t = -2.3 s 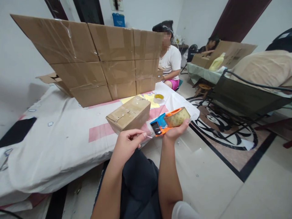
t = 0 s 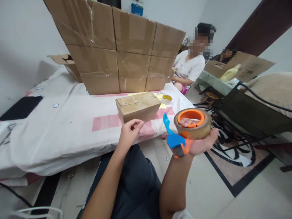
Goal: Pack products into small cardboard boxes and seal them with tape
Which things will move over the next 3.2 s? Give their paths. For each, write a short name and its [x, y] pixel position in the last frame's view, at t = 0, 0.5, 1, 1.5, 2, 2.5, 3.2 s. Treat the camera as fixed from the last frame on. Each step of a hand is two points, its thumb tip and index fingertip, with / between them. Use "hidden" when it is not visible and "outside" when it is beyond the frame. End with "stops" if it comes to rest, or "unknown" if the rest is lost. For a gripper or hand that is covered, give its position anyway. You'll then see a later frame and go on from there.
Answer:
orange and blue tape dispenser: [187, 130] [169, 111] [170, 108] stops
strip of clear tape: [142, 123] [131, 118] [134, 116] [130, 115] [124, 109] [123, 109] hidden
left hand: [144, 123]/[144, 125] [133, 117]/[131, 112] [135, 119]/[132, 111] [129, 117]/[124, 110] [118, 116]/[112, 109] [128, 120]/[127, 110] [125, 118]/[121, 109]
right hand: [212, 128]/[195, 111] [176, 103]/[171, 107] [138, 112]/[138, 113] [133, 110]/[134, 103] [131, 95]/[133, 90] [121, 104]/[121, 97] [159, 109]/[159, 104]

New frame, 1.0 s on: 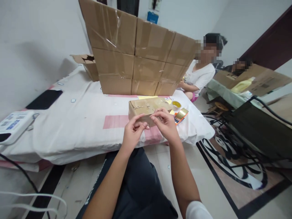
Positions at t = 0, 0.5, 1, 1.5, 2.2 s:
strip of clear tape: [147, 119] [143, 118] [138, 111] [135, 111] hidden
left hand: [148, 122]/[144, 115] [142, 120]/[137, 112] [131, 118]/[126, 110] [139, 122]/[138, 113] [135, 120]/[132, 110]
right hand: [152, 117]/[151, 117] [147, 114]/[148, 107] [147, 100]/[149, 94] [134, 106]/[135, 100] [169, 115]/[169, 110]

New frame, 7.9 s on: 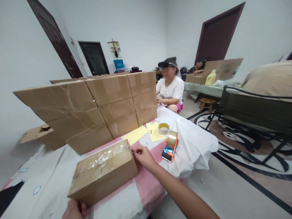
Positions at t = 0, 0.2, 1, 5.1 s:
small taped cardboard box: [104, 172] [104, 171] [91, 175] hidden
right hand: [134, 152]/[131, 152] [133, 151]/[131, 151] [125, 162]/[124, 150] [128, 160]/[127, 160]

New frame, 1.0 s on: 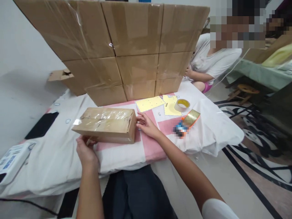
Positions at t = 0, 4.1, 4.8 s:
right hand: [137, 124]/[137, 113] [140, 123]/[139, 122] [137, 129]/[137, 130]

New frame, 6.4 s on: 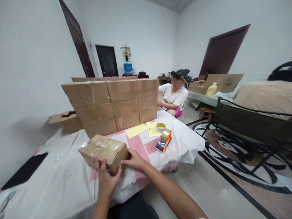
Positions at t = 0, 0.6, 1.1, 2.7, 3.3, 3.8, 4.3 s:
small taped cardboard box: [104, 153] [189, 121] [184, 124] [143, 113] hidden hidden hidden
purple and white product box: hidden hidden hidden hidden [80, 115] [81, 113] [68, 122]
left hand: [121, 165]/[105, 158] [189, 143]/[191, 136] [187, 136]/[184, 127] [71, 143]/[65, 141] [75, 136]/[63, 131] [72, 135]/[64, 134] [61, 135]/[52, 134]
right hand: [120, 165]/[120, 154] [192, 140]/[195, 133] [189, 135]/[190, 131] [93, 133]/[93, 137] [77, 123]/[77, 120] [80, 117]/[84, 113] [68, 124]/[73, 120]

